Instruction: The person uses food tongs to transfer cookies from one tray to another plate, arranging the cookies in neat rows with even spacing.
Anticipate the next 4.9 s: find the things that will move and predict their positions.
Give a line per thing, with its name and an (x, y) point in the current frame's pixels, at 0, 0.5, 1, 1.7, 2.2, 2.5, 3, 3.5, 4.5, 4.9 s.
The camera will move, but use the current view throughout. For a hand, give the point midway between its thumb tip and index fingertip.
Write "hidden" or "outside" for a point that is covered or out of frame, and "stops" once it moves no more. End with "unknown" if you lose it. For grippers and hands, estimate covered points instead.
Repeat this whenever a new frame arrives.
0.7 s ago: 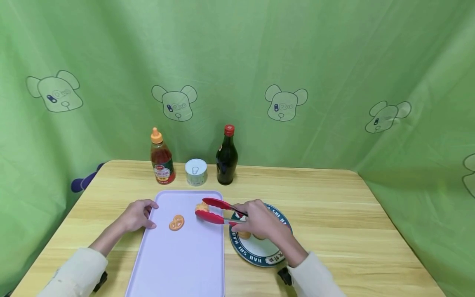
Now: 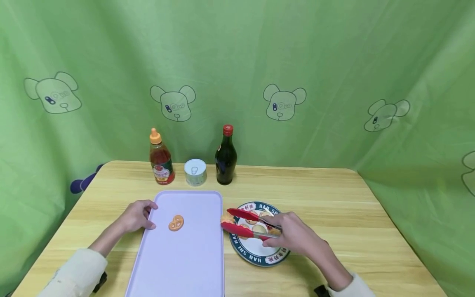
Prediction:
red-tipped metal food tongs: (261, 228) (282, 241) (290, 255) (290, 252) (271, 239) (253, 232) (227, 227) (208, 225) (210, 225) (221, 225)
golden flower-shaped cookie: (227, 220) (245, 230) (252, 243) stops
orange pretzel-shaped cookie: (176, 223) (176, 223) (176, 223) (176, 223) (176, 223) (176, 223) (176, 223) (176, 223) (181, 220) (192, 220)
right hand: (273, 228) (291, 241) (299, 256) (297, 251) (280, 238) (264, 232) (236, 226) (220, 226) (220, 226) (232, 226)

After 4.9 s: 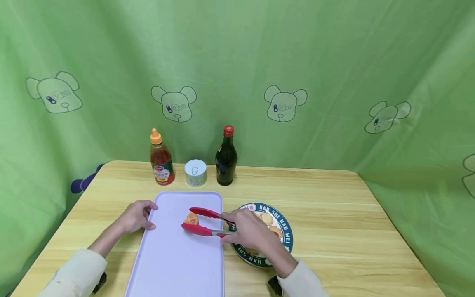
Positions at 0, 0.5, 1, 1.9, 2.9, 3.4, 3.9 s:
red-tipped metal food tongs: (221, 226) (244, 229) (269, 233) (306, 251) (309, 249) (315, 228) (316, 228)
orange pretzel-shaped cookie: (191, 220) (212, 221) (234, 221) (268, 239) (269, 248) stops
right hand: (232, 227) (255, 229) (280, 232) (313, 253) (317, 249) (323, 224) (324, 220)

